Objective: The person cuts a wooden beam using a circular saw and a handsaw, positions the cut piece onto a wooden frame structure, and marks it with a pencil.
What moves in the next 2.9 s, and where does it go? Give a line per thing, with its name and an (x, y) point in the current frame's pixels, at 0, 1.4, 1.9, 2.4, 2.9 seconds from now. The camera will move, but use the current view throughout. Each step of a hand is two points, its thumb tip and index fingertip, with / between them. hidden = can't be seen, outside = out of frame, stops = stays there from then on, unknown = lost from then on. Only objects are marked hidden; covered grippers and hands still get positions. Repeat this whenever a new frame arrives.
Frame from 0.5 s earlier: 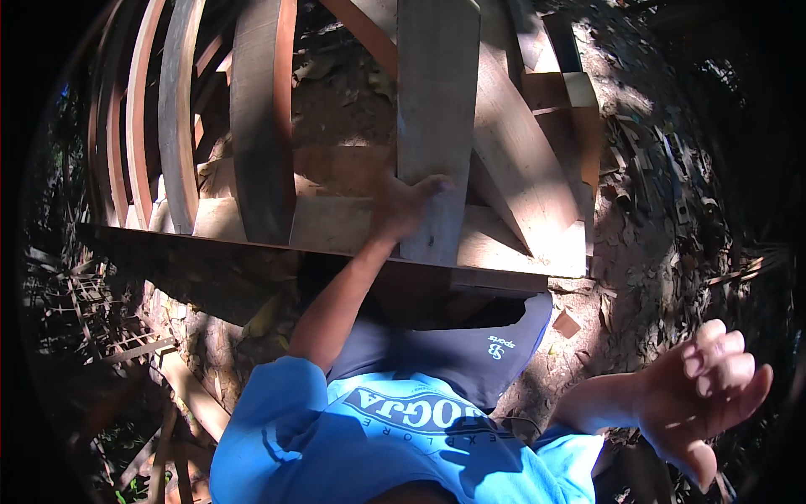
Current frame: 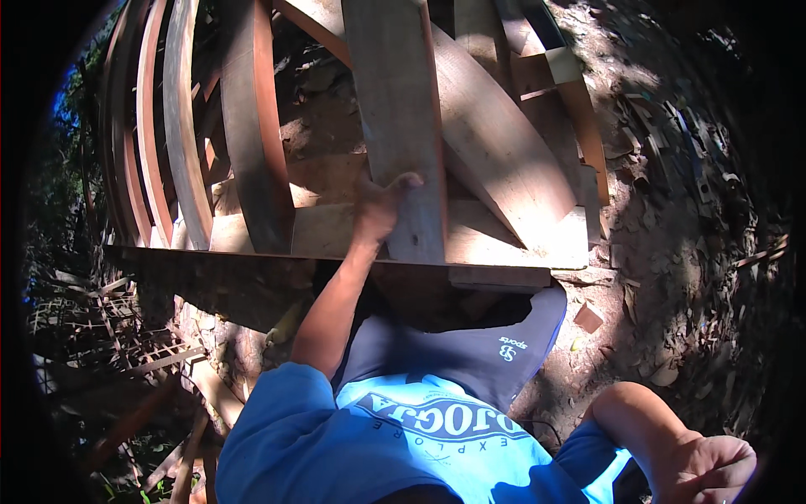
cut wooden beam with angled end: (398, 113) (436, 95) (429, 95) (404, 111) (396, 112)
dark pencil: hidden (485, 216) (474, 218) (471, 217) (566, 268)
left hand: (423, 172)/(400, 149) (446, 172)/(425, 165) (444, 171)/(416, 179) (426, 167)/(408, 155) (415, 165)/(388, 154)

